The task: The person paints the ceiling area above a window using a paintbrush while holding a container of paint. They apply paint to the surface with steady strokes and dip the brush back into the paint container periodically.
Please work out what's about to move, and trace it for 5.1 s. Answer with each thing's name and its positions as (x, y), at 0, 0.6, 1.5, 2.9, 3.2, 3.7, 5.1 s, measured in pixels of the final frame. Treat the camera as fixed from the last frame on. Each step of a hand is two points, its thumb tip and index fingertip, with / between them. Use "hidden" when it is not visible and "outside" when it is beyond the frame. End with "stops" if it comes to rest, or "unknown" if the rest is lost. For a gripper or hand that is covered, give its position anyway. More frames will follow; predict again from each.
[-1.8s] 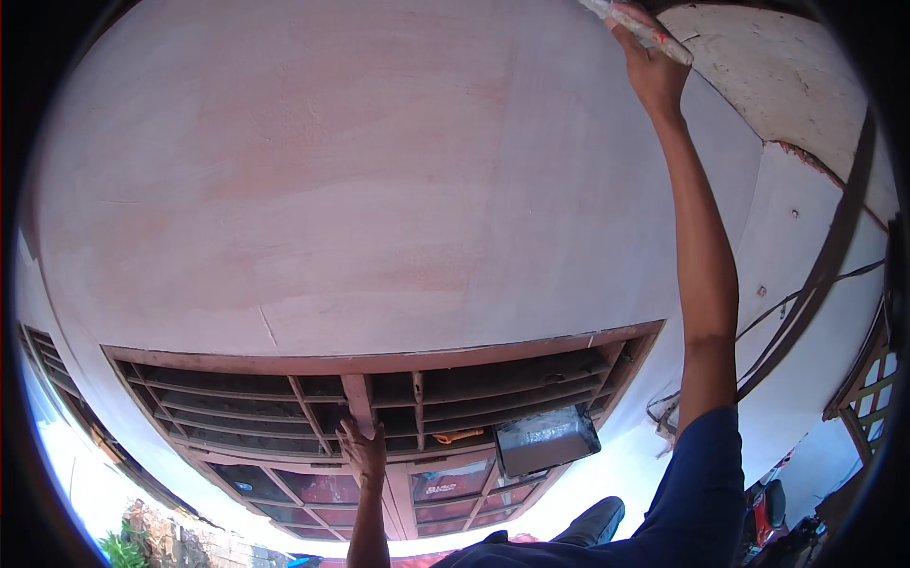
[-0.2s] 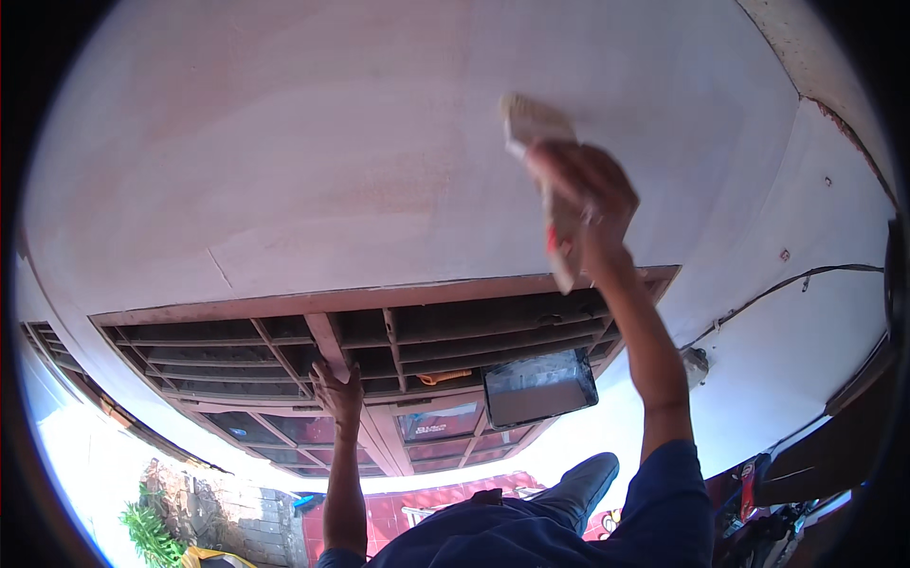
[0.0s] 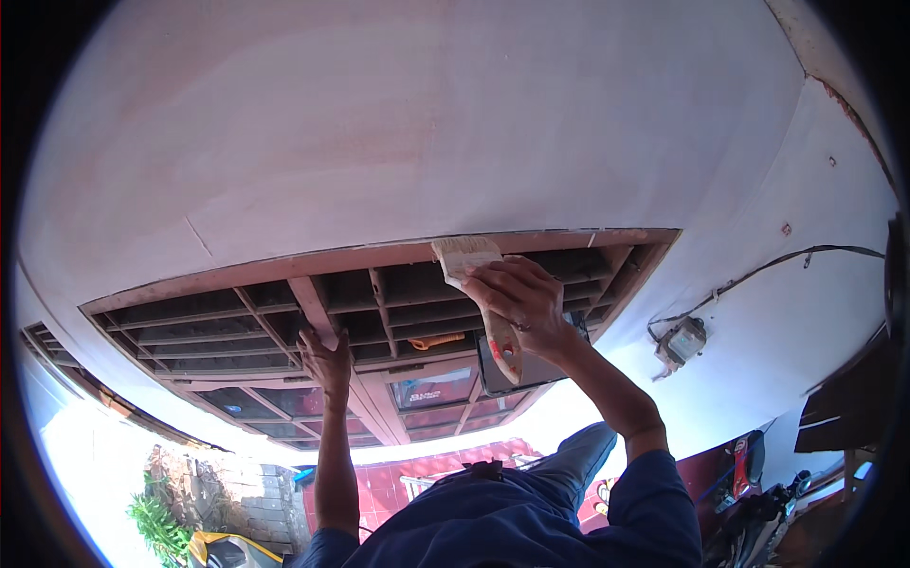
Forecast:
wide wooden-handled paintbrush: (483, 294) (547, 352) (554, 398) (529, 400) (531, 401) (529, 348) (549, 334)
right hand: (474, 299)/(468, 283) (531, 351)/(540, 337) (568, 390)/(563, 384) (551, 392)/(537, 403) (536, 402)/(534, 396) (523, 355)/(536, 347) (542, 340)/(548, 328)

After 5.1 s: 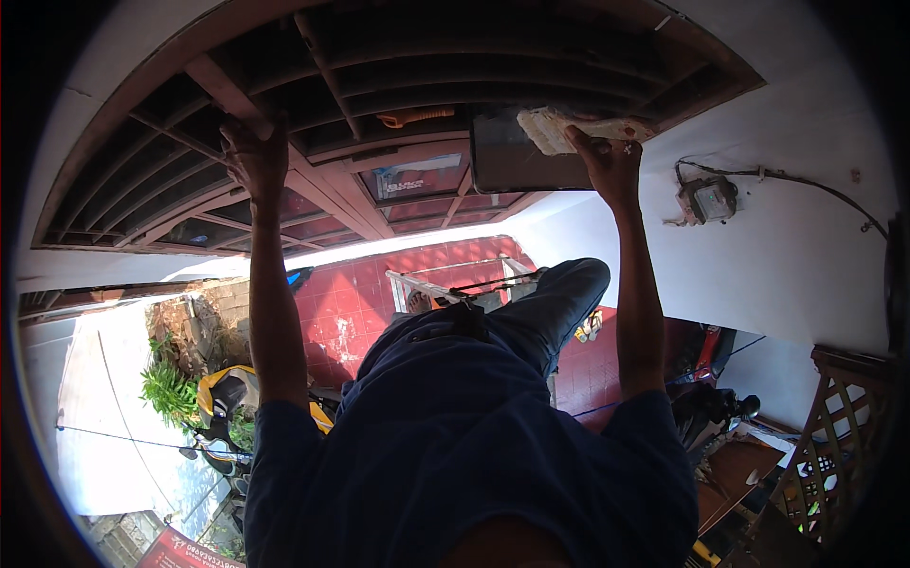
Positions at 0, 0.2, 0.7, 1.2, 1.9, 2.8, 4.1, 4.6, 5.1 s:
wide wooden-handled paintbrush: (576, 131) (573, 137) (563, 149) (576, 154) (592, 132) hidden hidden hidden outside
right hand: (565, 135)/(575, 123) (562, 141)/(571, 127) (555, 153)/(565, 142) (565, 156)/(576, 147) (610, 145)/(609, 121) unknown

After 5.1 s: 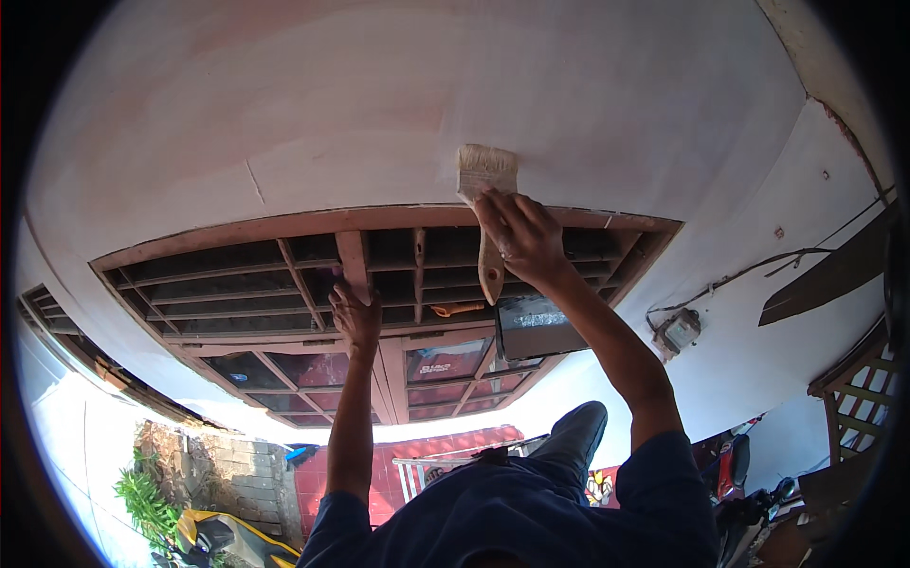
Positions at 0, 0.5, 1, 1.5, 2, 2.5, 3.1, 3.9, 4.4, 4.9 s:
wide wooden-handled paintbrush: (489, 207) (518, 241) (518, 195) (493, 172) (499, 33) (483, 175) outside outside (529, 24) outside
right hand: (490, 216)/(487, 196) (511, 239)/(512, 223) (504, 193)/(502, 177) (479, 173)/(473, 158) (505, 38)/(499, 16) (486, 181)/(473, 156) outside outside (531, 44)/(516, 8) outside

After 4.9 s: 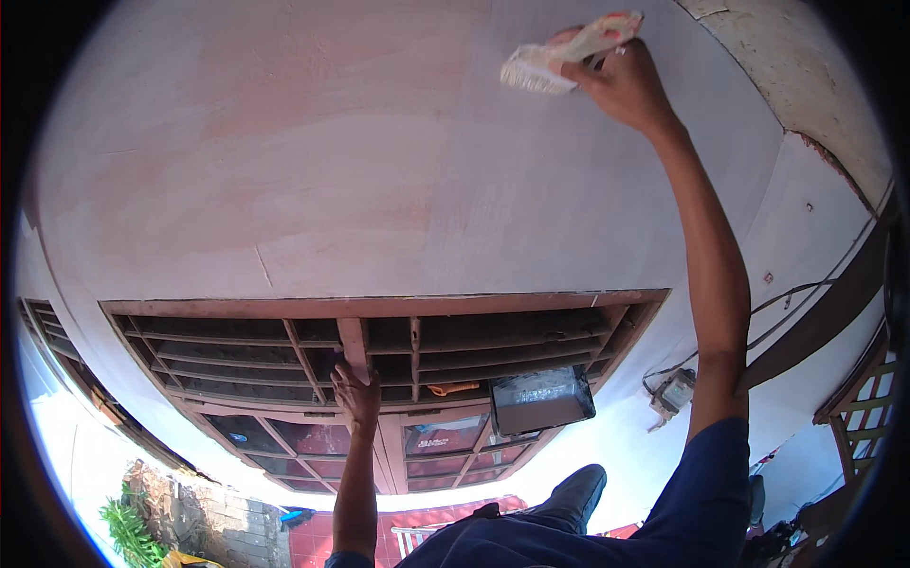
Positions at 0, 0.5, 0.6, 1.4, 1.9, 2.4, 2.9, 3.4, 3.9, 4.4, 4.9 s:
wide wooden-handled paintbrush: (566, 54) outside outside (607, 51) (493, 317) (518, 216) (482, 214) (498, 286) (504, 239) outside outside
right hand: (558, 70)/(553, 53) outside outside (597, 27)/(595, 8) (493, 325)/(488, 304) (499, 226)/(498, 208) (471, 233)/(466, 212) (495, 290)/(492, 274) (501, 239)/(498, 220) outside outside

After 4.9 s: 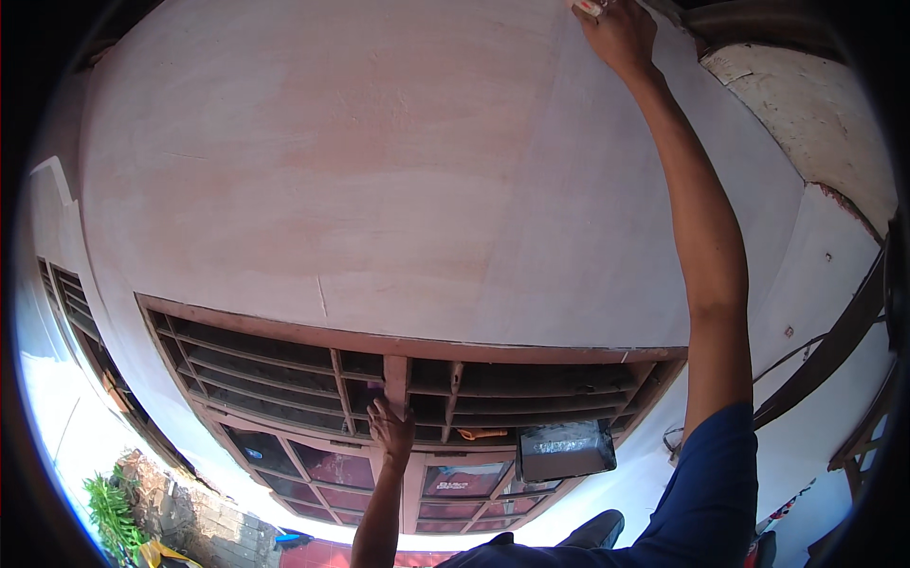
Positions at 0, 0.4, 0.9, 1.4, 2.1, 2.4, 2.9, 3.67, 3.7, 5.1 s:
wide wooden-handled paintbrush: (586, 6) (553, 113) (499, 268) (598, 56) (532, 309) (547, 313) (544, 352) (518, 429) (517, 436) (476, 482)
left hand: (410, 412)/(376, 397) (406, 412)/(372, 398) (405, 412)/(371, 399) (407, 413)/(373, 399) (404, 412)/(372, 400) (402, 413)/(370, 399) (400, 409)/(368, 398) (398, 412)/(365, 397) (398, 415)/(366, 400) outside
right hand: outside outside (505, 275)/(492, 250) (592, 62)/(603, 58) (542, 296)/(536, 270) (543, 319)/(538, 299) (544, 357)/(541, 338) (514, 433)/(516, 414) (513, 441)/(515, 423) (470, 486)/(470, 475)

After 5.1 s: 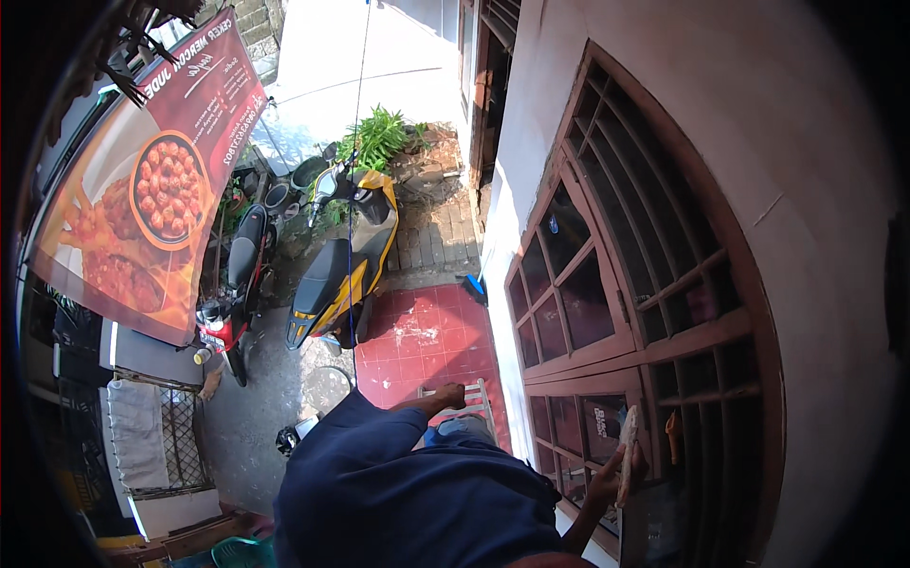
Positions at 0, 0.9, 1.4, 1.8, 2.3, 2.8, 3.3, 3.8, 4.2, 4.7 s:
wide wooden-handled paintbrush: (627, 452) (614, 459) (614, 465) (611, 476) (633, 546) (658, 529) (654, 518) (653, 523) (655, 534) (652, 566)
left hand: (463, 405)/(458, 396) (457, 419)/(450, 409) (447, 411)/(448, 407) (453, 414)/(452, 409) (470, 388)/(473, 376) (470, 387)/(473, 375) (463, 382)/(465, 370) (581, 466)/(588, 456) outside outside
right hand: (622, 447)/(634, 444) (611, 456)/(621, 454) (610, 461)/(619, 458) (608, 473)/(618, 471) (633, 536)/(643, 539) (654, 525)/(662, 531) (642, 515)/(647, 525) (644, 519)/(651, 526) (652, 530)/(660, 534) outside/(656, 565)

